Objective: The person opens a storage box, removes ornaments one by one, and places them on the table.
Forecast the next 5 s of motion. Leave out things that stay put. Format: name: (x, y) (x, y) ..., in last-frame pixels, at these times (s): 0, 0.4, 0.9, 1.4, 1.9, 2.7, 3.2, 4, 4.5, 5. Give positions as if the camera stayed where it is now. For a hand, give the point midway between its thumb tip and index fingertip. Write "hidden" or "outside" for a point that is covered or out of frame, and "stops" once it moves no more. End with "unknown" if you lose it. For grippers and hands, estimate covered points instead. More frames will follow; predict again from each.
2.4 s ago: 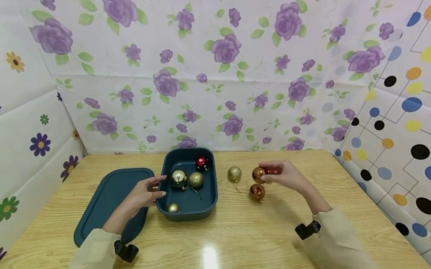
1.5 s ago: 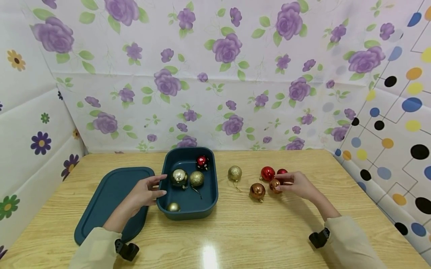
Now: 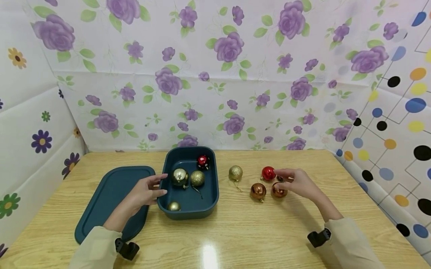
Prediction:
large shiny pale gold ball ornament: (180, 177) (180, 177) (180, 177) (180, 177) (180, 177) (176, 180) (178, 179) (216, 161) (264, 148) (295, 154)
right hand: (269, 177) (254, 174) (217, 175) (189, 173) (180, 172) (176, 178) (178, 179) (217, 160) (264, 149) (295, 153)

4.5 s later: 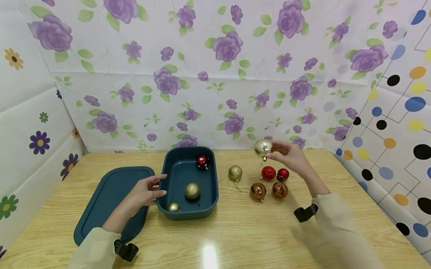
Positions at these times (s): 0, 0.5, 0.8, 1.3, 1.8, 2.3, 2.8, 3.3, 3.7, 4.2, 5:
large shiny pale gold ball ornament: (263, 148) (295, 153) (300, 163) (300, 171) (299, 171) (301, 173) stops
right hand: (263, 149) (295, 153) (300, 162) (299, 169) (299, 169) (300, 167) (289, 157) (249, 159) (214, 167) (190, 179) (188, 188)

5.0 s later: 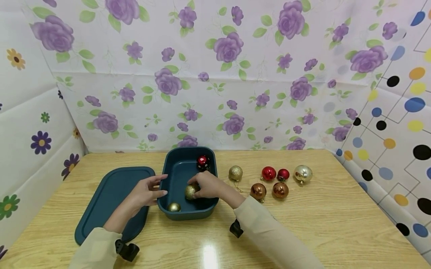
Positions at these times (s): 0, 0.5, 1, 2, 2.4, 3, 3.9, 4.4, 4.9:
gold glitter ball ornament: (191, 192) (191, 187) (204, 177) (285, 168) (297, 180) (298, 190) stops
right hand: (188, 188) (188, 185) (202, 175) (282, 165) (295, 176) (297, 185) (297, 181) (282, 172) (242, 165)

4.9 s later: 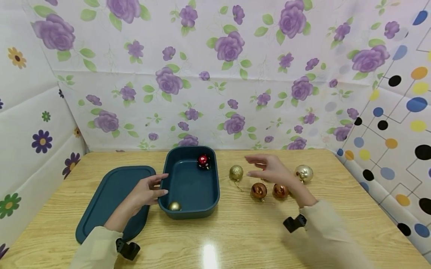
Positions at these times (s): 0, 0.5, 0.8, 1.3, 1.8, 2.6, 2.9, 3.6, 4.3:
small gold ball ornament: (174, 207) (174, 207) (174, 207) (174, 207) (175, 206) (186, 193) (199, 182) (241, 171) (249, 177)
right hand: (243, 164) (195, 181) (181, 190) (171, 202) (170, 204) (182, 191) (196, 180) (238, 167) (245, 172)

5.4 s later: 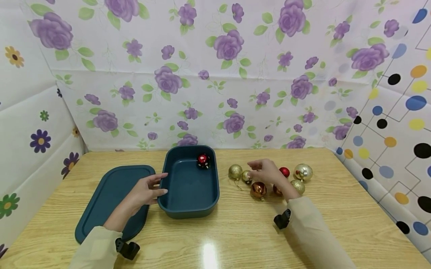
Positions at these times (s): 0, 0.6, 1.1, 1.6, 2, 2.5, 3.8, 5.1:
red ball ornament with white dots: (203, 161) (203, 161) (203, 161) (203, 160) (203, 160) (202, 160) (201, 165) (271, 197)
right hand: (244, 167) (230, 156) (208, 155) (199, 155) (198, 156) (198, 157) (199, 163) (267, 193)

